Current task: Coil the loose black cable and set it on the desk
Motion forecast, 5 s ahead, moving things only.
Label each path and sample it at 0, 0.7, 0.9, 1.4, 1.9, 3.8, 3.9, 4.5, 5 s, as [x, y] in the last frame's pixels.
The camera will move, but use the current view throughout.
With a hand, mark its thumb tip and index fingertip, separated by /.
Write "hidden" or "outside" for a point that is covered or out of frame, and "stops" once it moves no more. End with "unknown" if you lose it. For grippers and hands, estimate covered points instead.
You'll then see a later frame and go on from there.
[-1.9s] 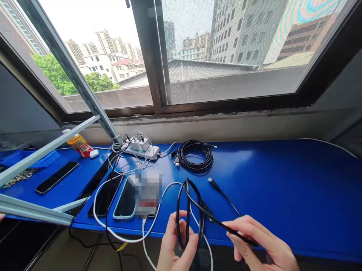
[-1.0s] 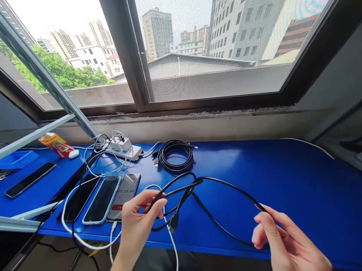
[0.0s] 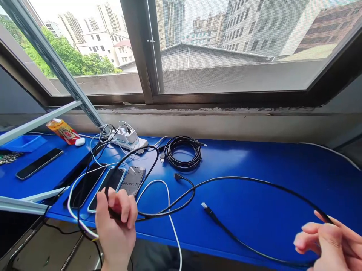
black cable with connectors: [195, 192] [189, 211] [191, 209] [224, 223] [229, 209] [193, 207] [188, 208] [171, 205] [183, 207]
left hand: [105, 189]/[114, 214] [170, 225]/[184, 210] [192, 236]/[208, 220] outside [140, 197]/[151, 205] [160, 235]/[208, 203] [146, 219]/[189, 179] [37, 226]/[83, 157] [168, 218]/[172, 186]
right hand: [316, 214]/[316, 222] [213, 252]/[209, 236] outside/[178, 254] [275, 243]/[247, 219] [296, 239]/[263, 213] [182, 235]/[206, 184] [187, 224]/[202, 186] [275, 214]/[271, 184] [193, 215]/[190, 184]

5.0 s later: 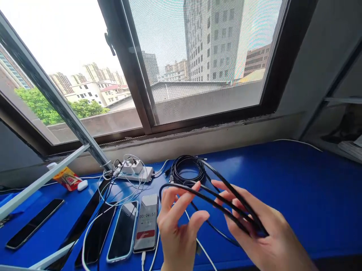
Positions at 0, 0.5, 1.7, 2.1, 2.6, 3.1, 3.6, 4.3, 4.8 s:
black cable with connectors: [212, 202] [247, 223] [195, 228] [204, 191] [194, 170] [191, 165] [190, 167] [188, 170] [188, 170]
left hand: [206, 209]/[201, 188] [199, 194]/[205, 207] [223, 214]/[233, 224] [186, 191]/[187, 186] [179, 167]/[177, 161] [181, 167]/[180, 162] [187, 167]/[186, 170] [183, 163]/[183, 165] [177, 163]/[179, 167]
right hand: [221, 209]/[211, 185] [275, 214]/[289, 217] [209, 237]/[217, 240] [221, 182]/[214, 179] [199, 165]/[199, 164] [199, 153]/[201, 148] [191, 161]/[193, 153] [190, 161]/[189, 160] [191, 160]/[189, 155]

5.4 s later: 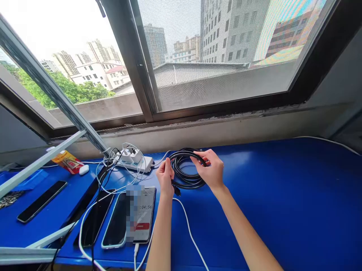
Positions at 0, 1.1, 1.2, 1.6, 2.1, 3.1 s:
black cable with connectors: [188, 168] [189, 170] [191, 169] [196, 163] [191, 162] [191, 163]
left hand: [170, 157]/[171, 169] [172, 156]/[178, 164] [175, 155]/[181, 163] [191, 166]/[184, 166] [181, 164]/[174, 160] [176, 165]/[173, 155]
right hand: [190, 156]/[191, 154] [189, 157]/[191, 149] [191, 154]/[193, 150] [208, 145]/[211, 145] [200, 155]/[203, 145] [200, 153]/[203, 148]

